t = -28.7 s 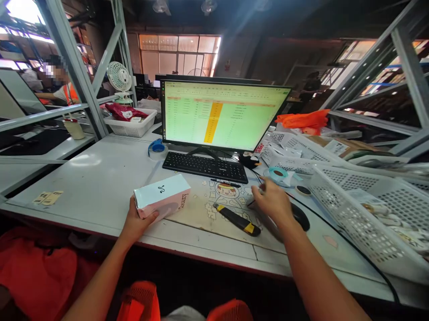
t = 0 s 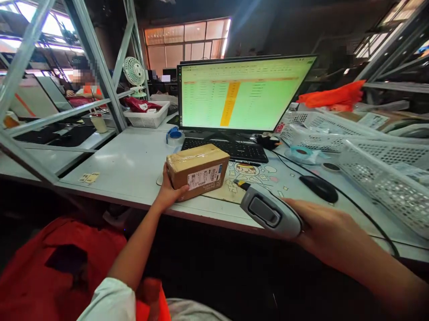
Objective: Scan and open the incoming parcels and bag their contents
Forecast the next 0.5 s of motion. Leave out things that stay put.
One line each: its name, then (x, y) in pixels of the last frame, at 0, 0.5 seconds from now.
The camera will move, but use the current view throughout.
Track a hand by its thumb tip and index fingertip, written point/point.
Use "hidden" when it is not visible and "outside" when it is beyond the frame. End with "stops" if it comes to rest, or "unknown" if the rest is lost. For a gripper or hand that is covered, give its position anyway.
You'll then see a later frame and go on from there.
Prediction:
grey barcode scanner: (271, 212) (274, 174)
right hand: (284, 219)/(267, 201) (276, 181)/(282, 185)

